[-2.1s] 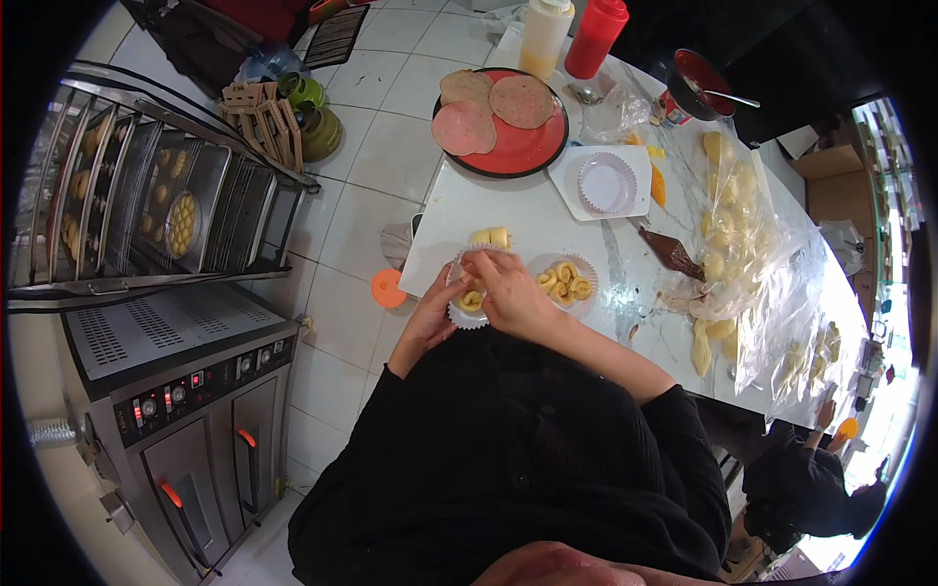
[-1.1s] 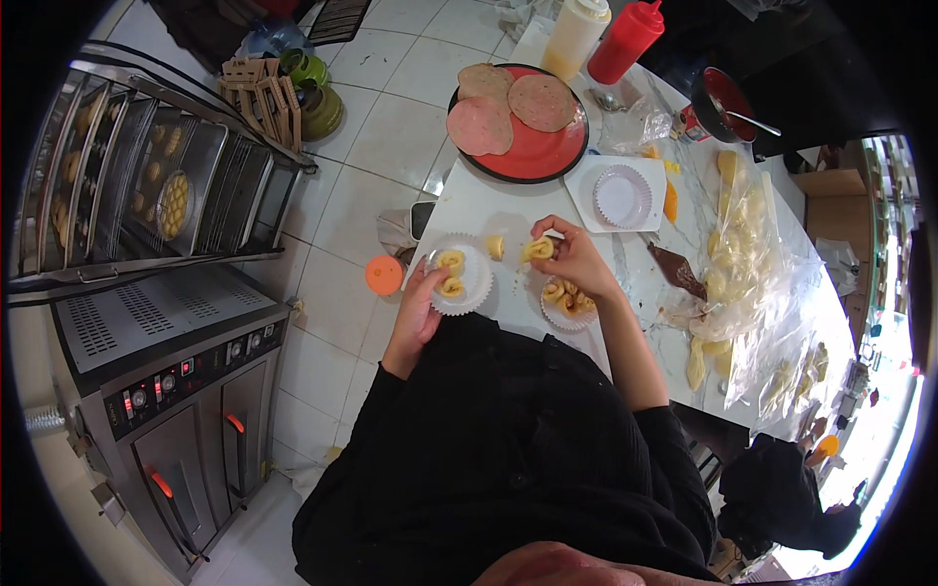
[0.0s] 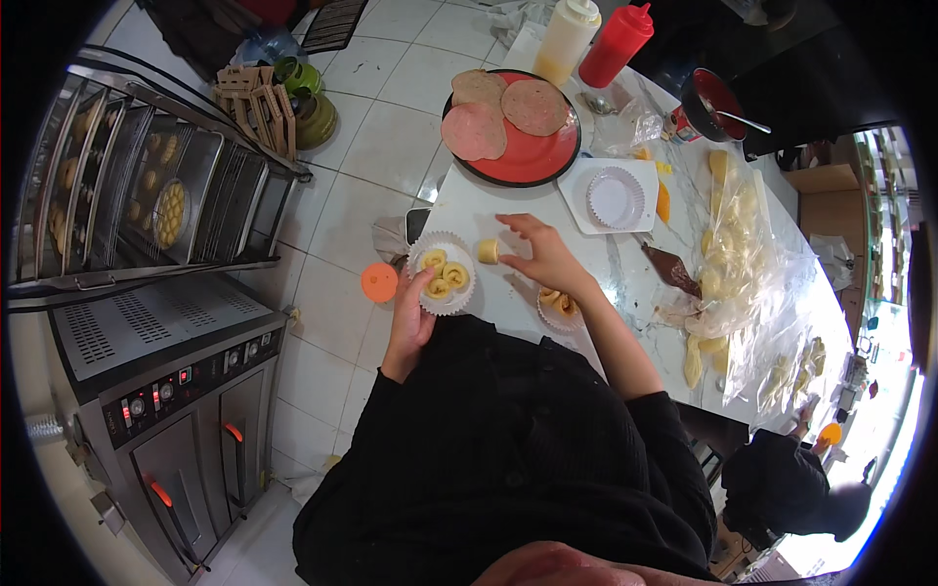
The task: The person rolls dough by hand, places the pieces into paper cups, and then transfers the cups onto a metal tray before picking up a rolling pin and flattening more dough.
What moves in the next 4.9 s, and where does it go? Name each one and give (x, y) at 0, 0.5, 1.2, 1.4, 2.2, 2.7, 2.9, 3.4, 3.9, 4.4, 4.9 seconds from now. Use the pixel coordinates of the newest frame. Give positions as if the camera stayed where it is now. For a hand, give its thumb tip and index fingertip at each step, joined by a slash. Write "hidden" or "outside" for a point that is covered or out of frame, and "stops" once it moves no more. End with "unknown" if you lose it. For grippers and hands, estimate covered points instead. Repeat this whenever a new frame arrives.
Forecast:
white fluted paper cup: (441, 272) (459, 277) (478, 266) (477, 252) (386, 242) (465, 265) (469, 264) (495, 233) stops
small rolled dough piece: (438, 289) (449, 283) (464, 277) hidden hidden hidden hidden hidden hidden hidden hidden
small rolled dough piece: (456, 275) (470, 279) (485, 276) (482, 263) (400, 249) (473, 274) (477, 277) hidden hidden hidden hidden
small rolled dough piece: (487, 252) (506, 240) (490, 259) (489, 246) (402, 227) (480, 255) (486, 258) hidden hidden hidden hidden
left hand: (433, 270)/(433, 252) (474, 281)/(445, 246) (486, 280)/(462, 242) (479, 264)/(457, 228) (391, 248)/(378, 227) (432, 245)/(446, 237) (438, 244)/(452, 236) (478, 212)/(478, 203) (178, 516)/(150, 520) (505, 204)/(512, 181) (519, 196)/(523, 174)
right hand: (502, 262)/(495, 220) (507, 254)/(503, 233) (505, 274)/(488, 248) (525, 262)/(506, 227) (509, 310)/(507, 295) (493, 258)/(485, 249) (498, 261)/(487, 251) (534, 334)/(531, 313) (459, 311)/(447, 279) (498, 323)/(494, 311) (575, 291)/(571, 283)

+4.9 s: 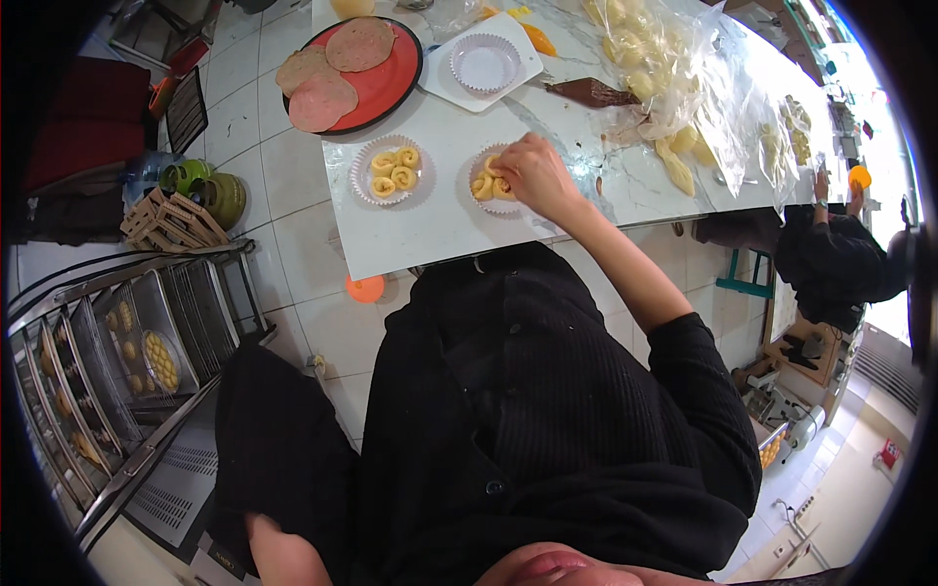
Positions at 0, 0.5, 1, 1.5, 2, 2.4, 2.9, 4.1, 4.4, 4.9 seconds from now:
white fluted paper cup: (390, 171) (390, 171) (390, 171) (390, 171) (390, 171) (390, 171) (390, 171) (412, 188) (500, 305) (521, 270)
white fluted paper cup: (498, 180) (502, 178) (493, 183) (503, 184) (587, 268) (580, 307) (475, 260) (446, 274) stops
metal baking tray: hidden hidden hidden hidden (457, 249) (479, 226) (493, 289) stops
left hand: (385, 123)/(377, 104) (388, 114)/(377, 95) (383, 163)/(362, 139) outside (407, 293)/(401, 286) (467, 234)/(465, 230) (486, 340)/(483, 336) (492, 345)/(493, 338) (488, 347)/(489, 341) (499, 353)/(487, 347)
right hand: (508, 170)/(499, 165) (545, 157)/(534, 150) (527, 186)/(522, 168) (531, 166)/(510, 163) (621, 258)/(591, 245) (607, 295)/(580, 283) (489, 247)/(474, 247) (448, 157)/(440, 156) (517, 269)/(494, 263) (523, 277)/(512, 255)

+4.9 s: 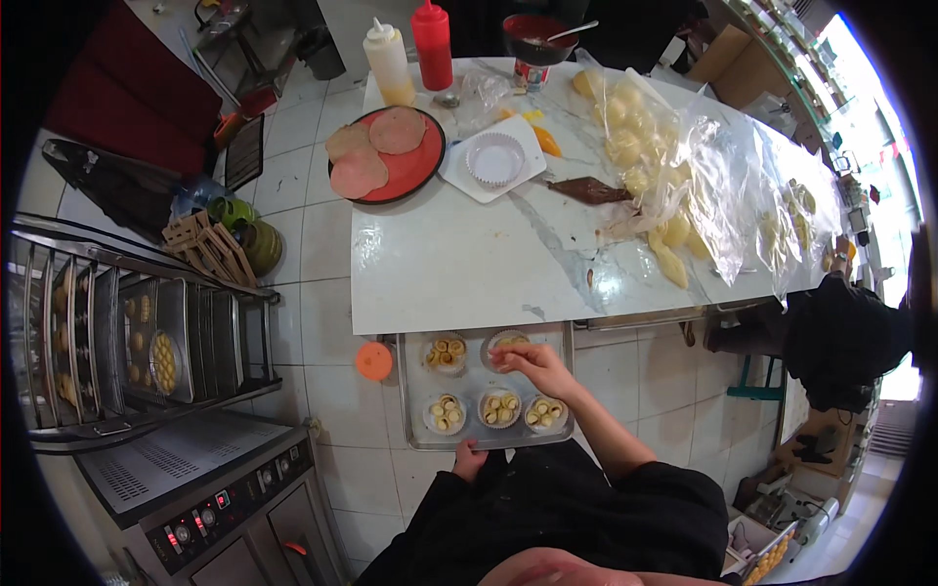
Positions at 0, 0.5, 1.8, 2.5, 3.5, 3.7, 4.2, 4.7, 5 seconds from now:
metal baking tray: (487, 385) (487, 380) (490, 373) (489, 372) (491, 347) stops
left hand: (489, 445)/(479, 438) (478, 431)/(482, 426) (486, 431)/(478, 425) (476, 426)/(476, 423) (479, 395)/(483, 383) (432, 427)/(438, 414) (317, 397)/(297, 374) (423, 330)/(405, 306) (356, 299)/(321, 301)
right hand: (512, 359)/(505, 339) (484, 249)/(489, 222) (514, 334)/(513, 324) (511, 328)/(505, 324) (506, 217)/(542, 194) (399, 307)/(408, 270) (348, 298)/(353, 266) (543, 332)/(490, 368) (781, 263)/(790, 262)

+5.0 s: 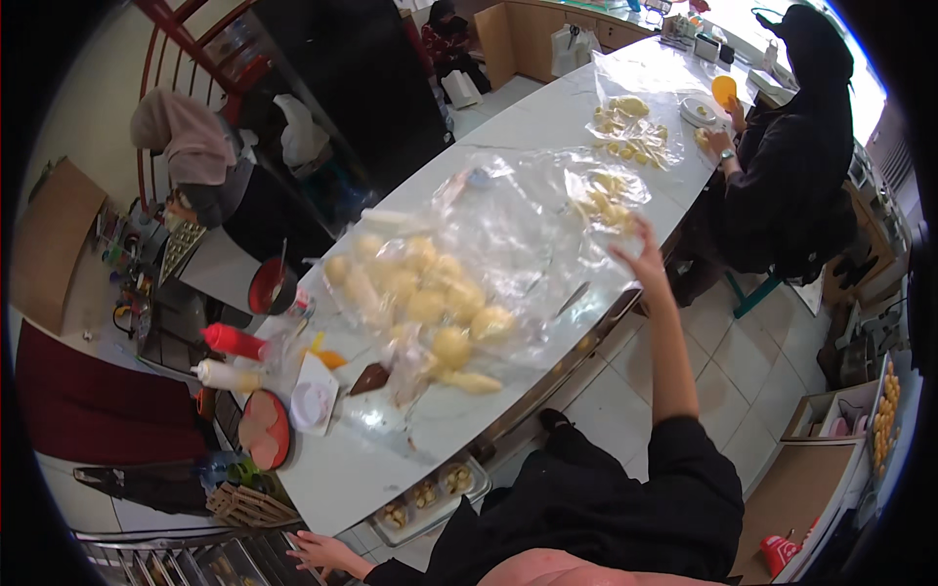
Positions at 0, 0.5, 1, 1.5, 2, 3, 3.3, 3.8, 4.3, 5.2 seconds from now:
yellow dough ball: hidden (630, 223) (650, 215) (489, 308) (344, 473) (348, 462) (342, 468) (335, 477) stops
flat white plastic scraper: (314, 396) (314, 396) (314, 396) (314, 396) (314, 396) (314, 396) (314, 396) (335, 373) (331, 372) (331, 328)
stack of empty paper cups: (309, 403) (309, 403) (309, 403) (309, 403) (309, 403) (309, 403) (309, 403) (335, 375) (329, 380) (315, 329)
left hand: (299, 523)/(289, 528) (299, 477)/(283, 479) (311, 498)/(294, 491) (300, 506)/(290, 497) (310, 521)/(301, 506) (368, 470)/(367, 459) (363, 473)/(357, 464) (340, 499)/(330, 489) (317, 510)/(311, 501) unknown
right hand: (614, 246)/(632, 227) (635, 205)/(632, 190) (649, 215)/(649, 204) (503, 334)/(489, 284) (375, 477)/(343, 457) (515, 436)/(518, 422) (408, 440)/(406, 431) (358, 342)/(364, 334) (350, 351)/(355, 346) (363, 324)/(362, 324)

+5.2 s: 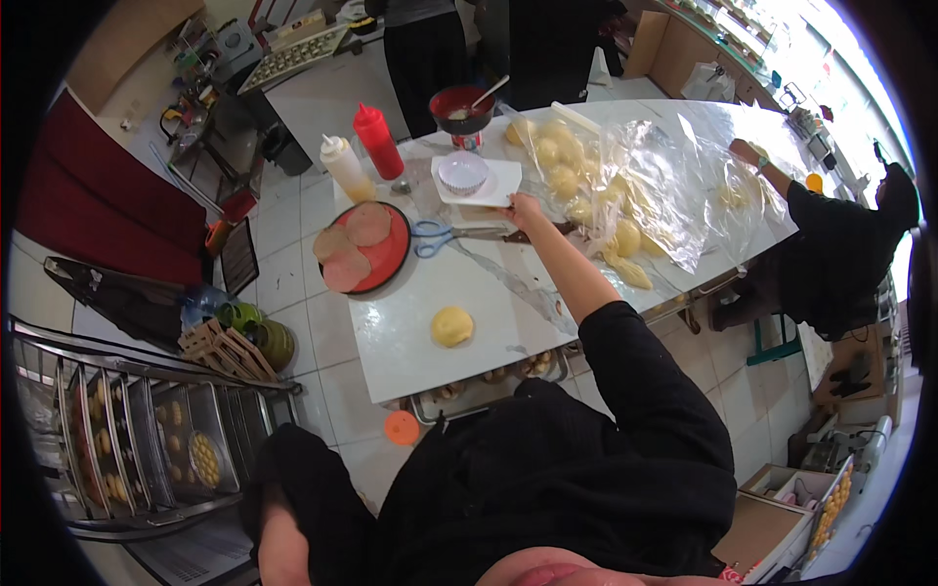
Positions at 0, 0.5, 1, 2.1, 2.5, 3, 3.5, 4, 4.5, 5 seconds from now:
yellow dough ball: (451, 325) (451, 325) (451, 325) (451, 325) (450, 319) (449, 318) (450, 323) (453, 336) (424, 301) (426, 340)
white rolling pin: (576, 119) (576, 119) (558, 124) (450, 324) (445, 290) (445, 306) (467, 365) (375, 404) (337, 400) (406, 346)
stack of empty paper cups: (463, 174) (462, 206) stops
left hand: outside (267, 460)/(335, 427) (334, 330)/(358, 321) (428, 331)/(412, 306) (416, 284)/(411, 283) (421, 303)/(415, 291) (445, 383)/(441, 366) (366, 437)/(356, 430) (343, 438)/(328, 431) (383, 388)/(375, 371)
right hand: (508, 193)/(505, 193) (557, 133)/(548, 127) (577, 140)/(585, 131) (484, 321)/(479, 301) (458, 256)/(474, 263) (453, 281)/(459, 263) (491, 330)/(483, 298) (447, 308)/(445, 307) (419, 273)/(414, 275) (452, 365)/(435, 329)

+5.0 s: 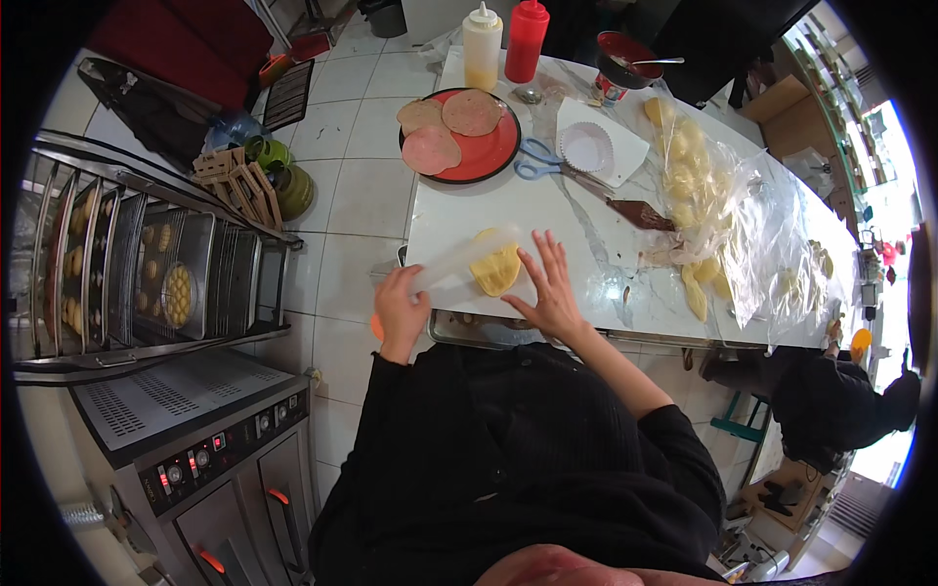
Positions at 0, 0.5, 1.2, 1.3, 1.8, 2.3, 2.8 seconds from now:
white rolling pin: (463, 256) (501, 224) (499, 255) (496, 256) (495, 310) (457, 188) (598, 189)
small clear plastic sheet: (790, 286) (790, 286) (790, 286) (790, 286) (790, 286) (790, 286) (779, 264)
left hand: (420, 290)/(419, 269) (473, 188)/(461, 156) (467, 223)/(462, 223) (463, 211)/(458, 209) (468, 319)/(460, 296) (485, 225)/(453, 213) (621, 239)/(581, 227)
right hand: (507, 300)/(511, 256) (534, 199)/(549, 177) (529, 229)/(536, 233) (528, 219)/(536, 214) (533, 325)/(543, 290) (800, 326)/(795, 338) (787, 281)/(785, 270)

